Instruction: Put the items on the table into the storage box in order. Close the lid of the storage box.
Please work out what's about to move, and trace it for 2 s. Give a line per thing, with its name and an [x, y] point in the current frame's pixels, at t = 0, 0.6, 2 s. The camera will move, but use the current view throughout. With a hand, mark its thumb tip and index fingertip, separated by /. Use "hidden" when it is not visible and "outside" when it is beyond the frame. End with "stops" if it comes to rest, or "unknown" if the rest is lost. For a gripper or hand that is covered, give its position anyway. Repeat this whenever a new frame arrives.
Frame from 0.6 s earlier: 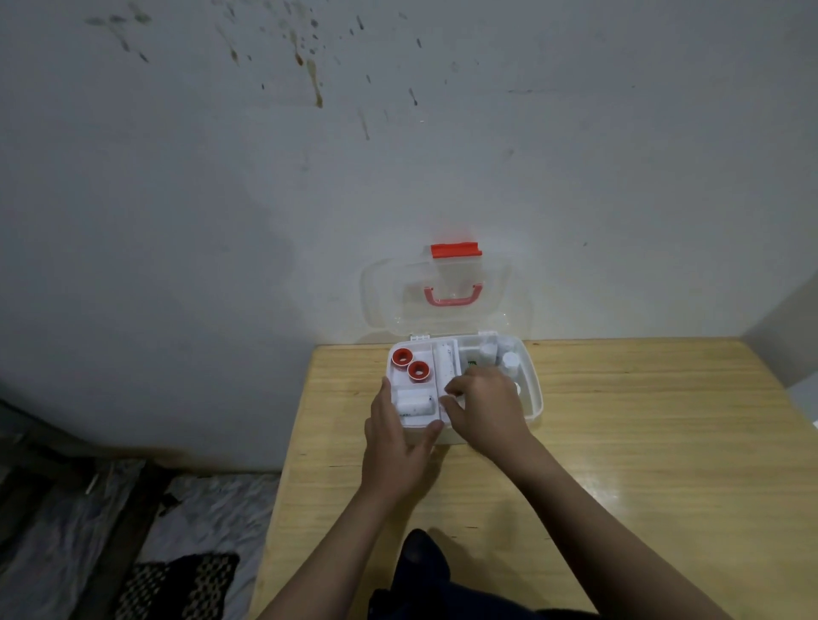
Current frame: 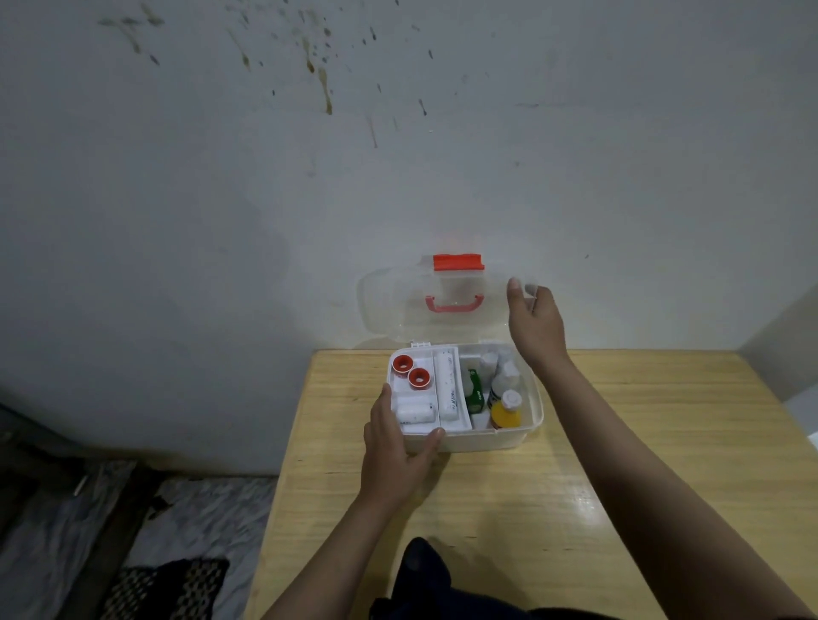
left hand: [443, 430]/[390, 382] [422, 409]/[370, 373] [427, 374]/[403, 343]
right hand: [512, 280]/[523, 287] [513, 387]/[522, 362] [471, 402]/[518, 336]

